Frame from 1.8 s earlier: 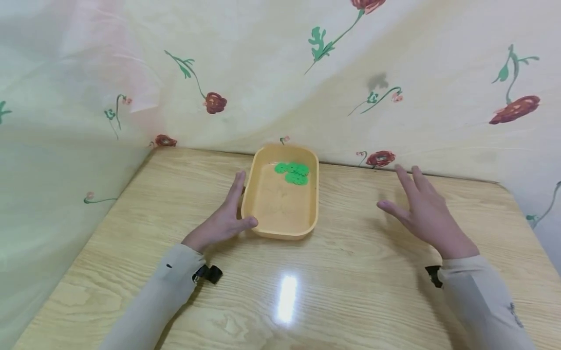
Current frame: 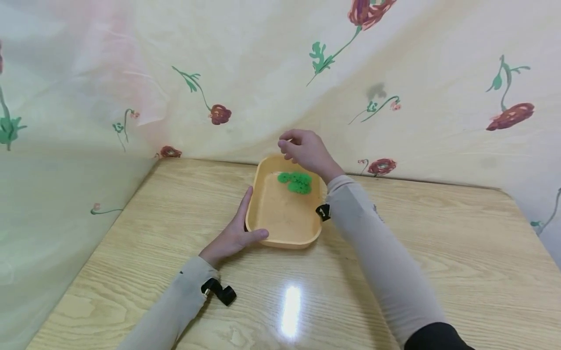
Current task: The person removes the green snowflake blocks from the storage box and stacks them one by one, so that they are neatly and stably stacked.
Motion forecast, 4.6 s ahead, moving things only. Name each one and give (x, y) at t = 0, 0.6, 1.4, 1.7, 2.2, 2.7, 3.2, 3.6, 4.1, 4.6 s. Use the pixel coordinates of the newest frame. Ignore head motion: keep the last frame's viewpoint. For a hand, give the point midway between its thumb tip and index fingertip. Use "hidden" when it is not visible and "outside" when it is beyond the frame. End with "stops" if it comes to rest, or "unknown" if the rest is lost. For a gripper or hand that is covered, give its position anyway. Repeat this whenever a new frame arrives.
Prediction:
green snowflake block: (284, 178) (284, 178) (283, 177) (283, 178) (273, 179) (269, 169) (268, 166) (268, 166) (269, 150) (299, 136)
right hand: (288, 143) (287, 160) (294, 184) (292, 184) (283, 183) (279, 171) (278, 168) (278, 168) (280, 152) (311, 140)

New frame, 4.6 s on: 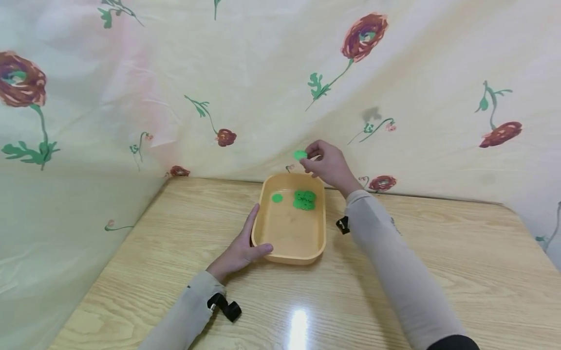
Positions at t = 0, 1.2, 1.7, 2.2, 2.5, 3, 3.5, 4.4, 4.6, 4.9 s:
green snowflake block: (300, 155) (358, 189) (358, 202) stops
right hand: (311, 157) (370, 192) (370, 204) (369, 204) (369, 203) (365, 186) (347, 170) (299, 153) (292, 157) (286, 169)

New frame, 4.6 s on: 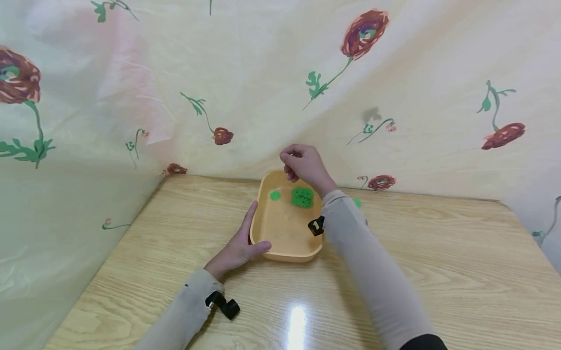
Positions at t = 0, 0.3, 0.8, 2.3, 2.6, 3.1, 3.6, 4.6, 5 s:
green snowflake block: (275, 195) (275, 195) (274, 197) (273, 183) (276, 175) (287, 159) (319, 169) (362, 196) (360, 200)
right hand: (290, 157) (284, 169) (282, 191) (278, 187) (284, 176) (298, 158) (329, 168) (374, 195) (372, 199)

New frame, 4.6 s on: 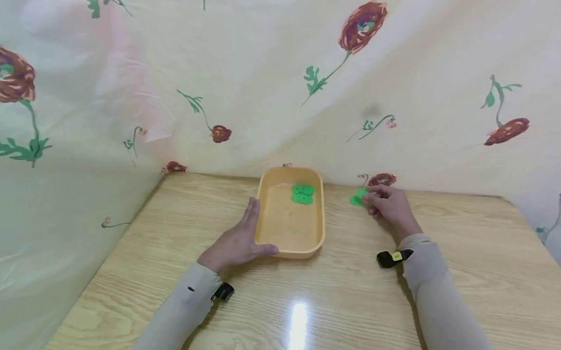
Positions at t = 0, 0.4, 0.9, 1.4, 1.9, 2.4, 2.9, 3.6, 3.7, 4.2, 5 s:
green snowflake block: (362, 193) (360, 198) (357, 200) (356, 201) (356, 201) (355, 198) (356, 200) (354, 204) stops
right hand: (375, 192) (372, 196) (369, 199) (369, 203) (368, 202) (368, 200) (368, 200) (358, 171) (352, 166) (316, 151) (293, 169)

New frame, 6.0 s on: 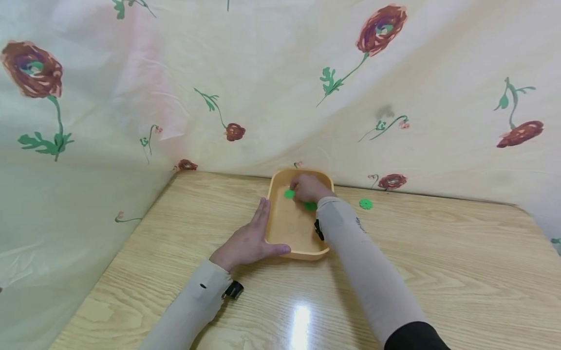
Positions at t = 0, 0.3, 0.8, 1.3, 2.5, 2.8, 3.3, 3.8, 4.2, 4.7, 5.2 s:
green snowflake block: (290, 194) (284, 197) (282, 199) (281, 193) (281, 181) (277, 177) (274, 178) (272, 179) (271, 178) (277, 169) (313, 155)
right hand: (302, 194) (300, 196) (294, 199) (293, 193) (290, 181) (287, 176) (285, 181) (283, 181) (282, 181) (288, 171) (324, 157)

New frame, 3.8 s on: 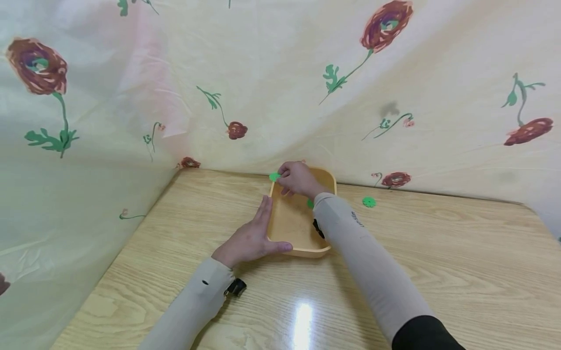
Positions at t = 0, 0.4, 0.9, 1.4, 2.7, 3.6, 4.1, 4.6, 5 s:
green snowflake block: (274, 177) (274, 177) (280, 168) (316, 154) (371, 198) stops
right hand: (286, 179) (285, 179) (291, 169) (327, 155) (385, 199) stops

